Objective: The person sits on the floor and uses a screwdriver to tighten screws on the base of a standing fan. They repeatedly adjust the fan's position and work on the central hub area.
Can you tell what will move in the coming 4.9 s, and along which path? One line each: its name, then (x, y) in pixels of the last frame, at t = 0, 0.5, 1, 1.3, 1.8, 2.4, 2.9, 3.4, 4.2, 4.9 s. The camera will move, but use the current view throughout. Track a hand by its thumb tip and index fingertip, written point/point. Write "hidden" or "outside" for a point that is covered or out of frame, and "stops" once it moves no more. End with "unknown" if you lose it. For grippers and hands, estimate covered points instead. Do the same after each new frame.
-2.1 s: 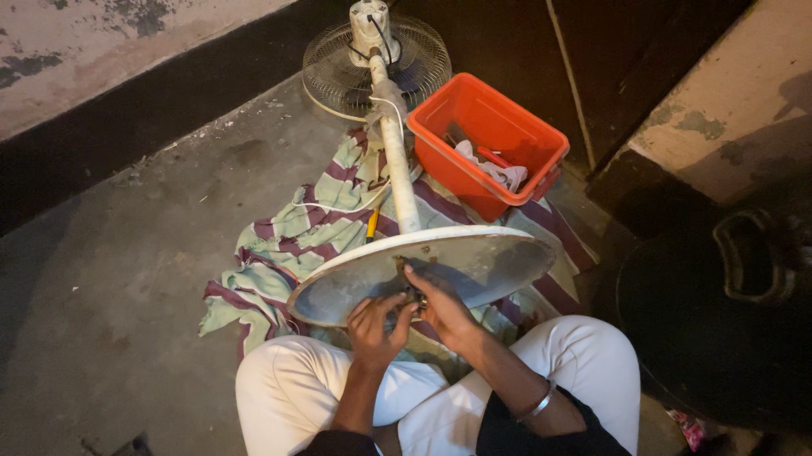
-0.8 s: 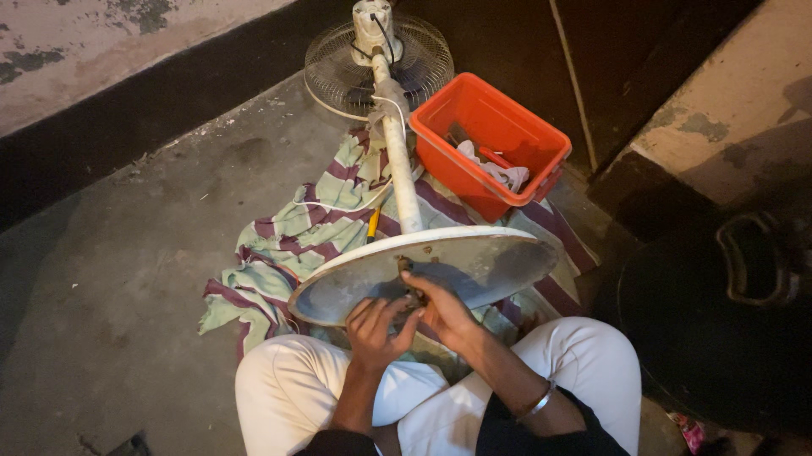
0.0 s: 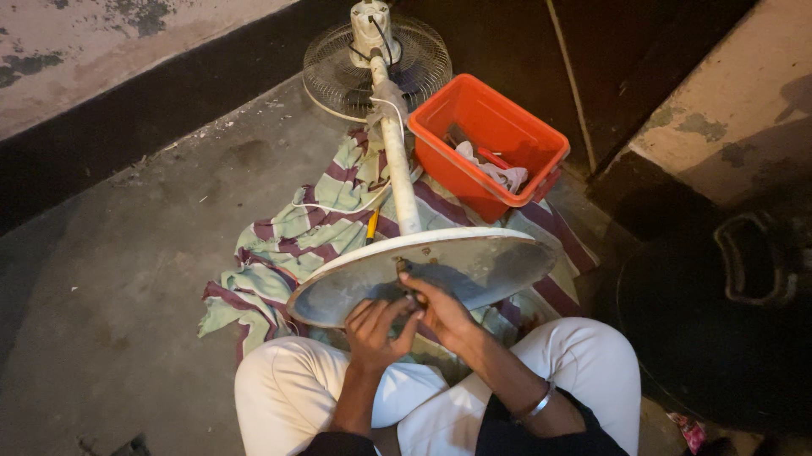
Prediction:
left hand: (414, 309)/(406, 302) (403, 305)/(399, 308) (416, 311)/(408, 303) (401, 296)/(387, 286) (400, 295)/(396, 280) (398, 294)/(396, 286) (397, 290)/(396, 282) (396, 288)/(399, 278) (422, 313)/(403, 284) (419, 307)/(404, 287)
right hand: (407, 278)/(405, 285) (410, 274)/(394, 285) (404, 282)/(409, 284) (403, 291)/(408, 283) (404, 297)/(414, 290) (414, 294)/(411, 276) (400, 296)/(406, 286) (406, 283)/(405, 285) (411, 280)/(406, 290) (416, 277)/(406, 281)

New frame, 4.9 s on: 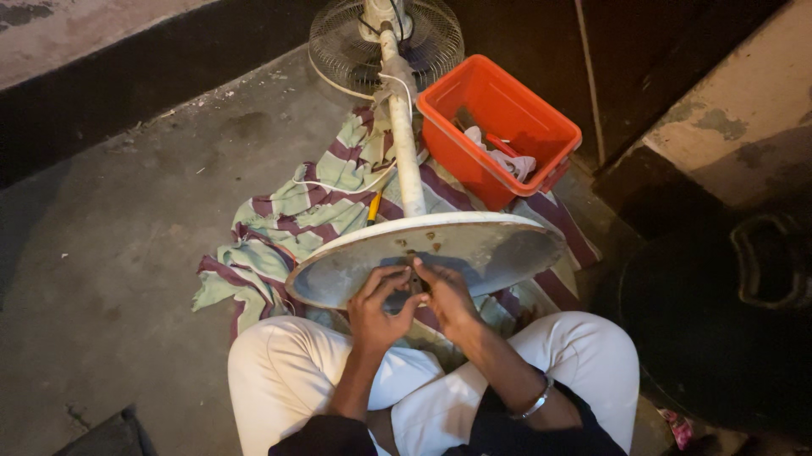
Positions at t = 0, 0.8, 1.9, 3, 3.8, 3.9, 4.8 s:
left hand: (423, 294)/(408, 272) (423, 299)/(407, 284) (423, 298)/(418, 273) (396, 280)/(395, 260) (397, 272)/(400, 270) stops
right hand: (419, 263)/(409, 267) (419, 270)/(409, 275) (427, 269)/(419, 267) (406, 285)/(410, 267) (409, 277)/(413, 260) stops

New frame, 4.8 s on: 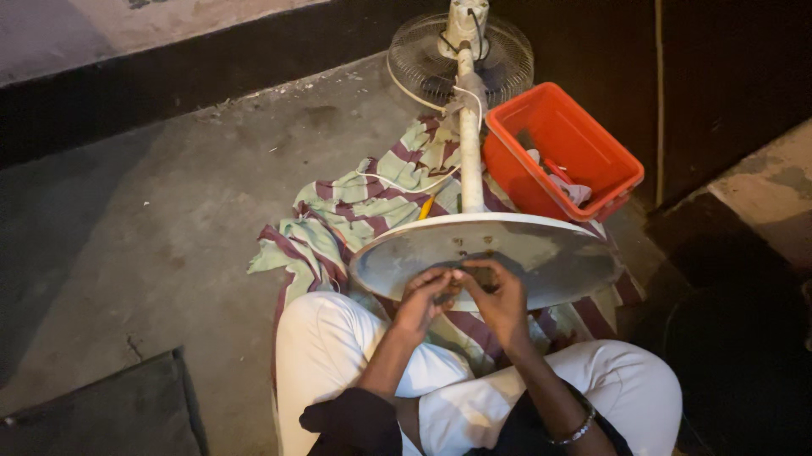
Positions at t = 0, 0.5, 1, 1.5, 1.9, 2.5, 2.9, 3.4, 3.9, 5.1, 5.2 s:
metal tubular socket spanner: (467, 276) (475, 274) (487, 297) (464, 181) (486, 179) (522, 175) (497, 276) (479, 286) (441, 278) (448, 289) (444, 291)
green-handled screwdriver: hidden hidden (409, 233) (409, 233) (415, 259) (383, 178) (323, 222) (448, 320) (459, 313) (477, 296) (471, 289)
left hand: (445, 277)/(451, 273) (451, 282)/(448, 279) (412, 259)/(408, 255) (404, 218)/(412, 211) (390, 247)/(403, 245) (366, 185)/(371, 180) (328, 214)/(327, 207) (457, 281)/(458, 263) (427, 276)/(439, 267) (435, 287)/(450, 279) (434, 288)/(449, 281)
right hand: (460, 275)/(465, 266) (462, 276)/(469, 266) (476, 296)/(491, 275) (467, 191)/(463, 187) (479, 241)/(474, 235) (506, 187)/(516, 186) (475, 277)/(481, 264) (465, 291)/(471, 275) (471, 307)/(483, 297) (478, 304)/(487, 286) (477, 303)/(485, 286)

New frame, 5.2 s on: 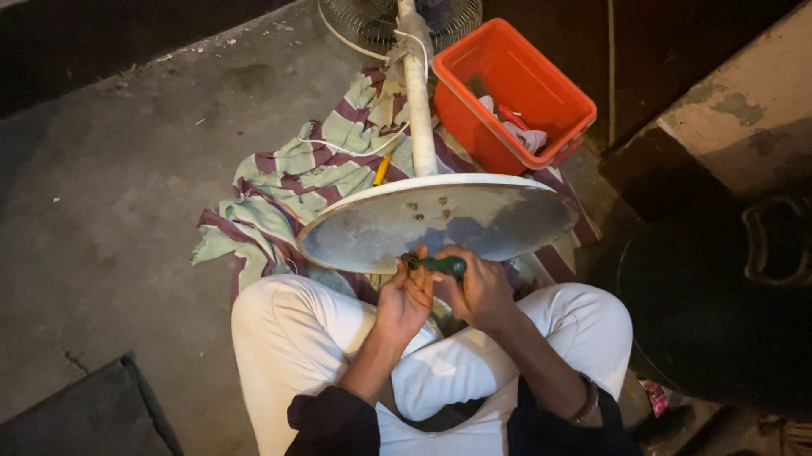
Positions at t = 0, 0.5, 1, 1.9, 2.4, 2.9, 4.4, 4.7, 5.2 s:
metal tubular socket spanner: (410, 262) (408, 260) (424, 267) (427, 266) (427, 264) (436, 264) (419, 271) (419, 270) (414, 275)
green-handled screwdriver: (435, 265) (432, 276) (471, 300) (451, 301) (456, 297) (484, 255) (461, 243) (448, 253) (448, 279)
left hand: (399, 261)/(413, 251) (399, 260)/(417, 250) (419, 271)/(423, 257) (416, 262)/(437, 251) (418, 263)/(436, 253) (444, 267)/(446, 255) (426, 267)/(422, 256) (429, 268)/(423, 259) (423, 271)/(423, 270)
right hand: (443, 277)/(449, 259) (437, 293)/(445, 273) (472, 317)/(486, 305) (446, 318)/(460, 302) (453, 310)/(466, 296) (505, 253)/(509, 243) (454, 245)/(469, 231) (446, 259)/(460, 245) (454, 292)/(470, 284)

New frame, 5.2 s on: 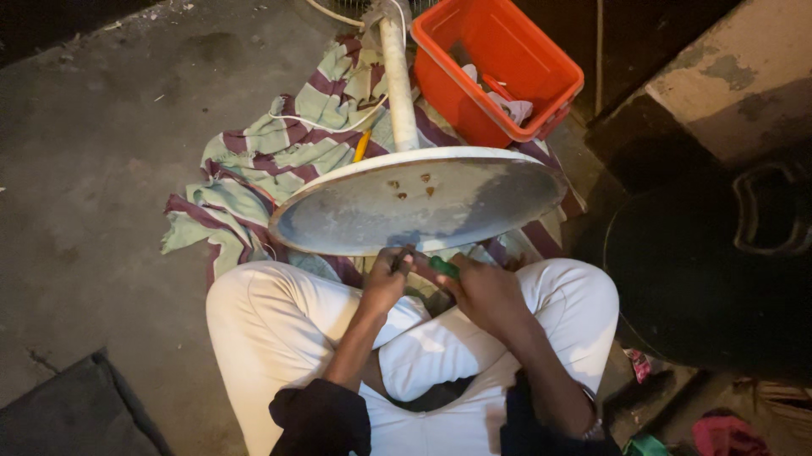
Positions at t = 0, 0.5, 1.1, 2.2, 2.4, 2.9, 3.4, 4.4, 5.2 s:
metal tubular socket spanner: (400, 260) (390, 263) (393, 259) (396, 234) (396, 235) (388, 232) (393, 233) (398, 235) (423, 245)
green-handled screwdriver: (435, 263) (450, 273) (451, 287) (442, 257) (431, 276) (451, 256) (460, 248) (466, 247) (447, 253)
left hand: (409, 255)/(408, 254) (398, 253)/(394, 254) (396, 249)/(399, 257) (397, 242)/(403, 229) (388, 236)/(395, 226) (383, 236)/(393, 213) (385, 237)/(397, 214) (386, 241)/(397, 222) (415, 257)/(425, 243)
right hand: (442, 277)/(457, 268) (444, 295)/(462, 288) (437, 299)/(458, 296) (454, 279)/(457, 257) (436, 298)/(431, 283) (447, 266)/(456, 253) (455, 258)/(461, 238) (459, 256)/(464, 237) (444, 261)/(444, 247)

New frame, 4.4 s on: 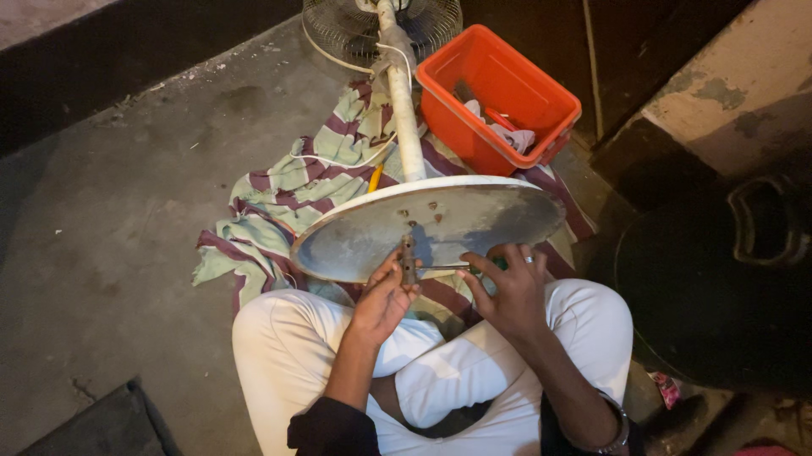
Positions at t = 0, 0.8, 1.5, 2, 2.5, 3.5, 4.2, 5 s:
metal tubular socket spanner: (407, 260) (430, 268) (418, 249) (418, 250) (417, 250) (414, 248) hidden hidden
green-handled screwdriver: (468, 267) (451, 275) (448, 251) (448, 241) (447, 238) (441, 233) (413, 231) (380, 231)
left hand: (395, 265)/(406, 247) (422, 280)/(432, 267) (411, 265)/(413, 248) (410, 263)/(413, 244) (407, 263)/(410, 242) (419, 267)/(412, 249) (418, 276)/(419, 262) (432, 279)/(426, 259)
right hand: (462, 276)/(466, 259) (449, 282)/(449, 269) (443, 265)/(442, 250) (442, 256)/(432, 241) (446, 256)/(431, 243) (434, 229)/(439, 222) (385, 229)/(405, 229) (373, 242)/(375, 222)

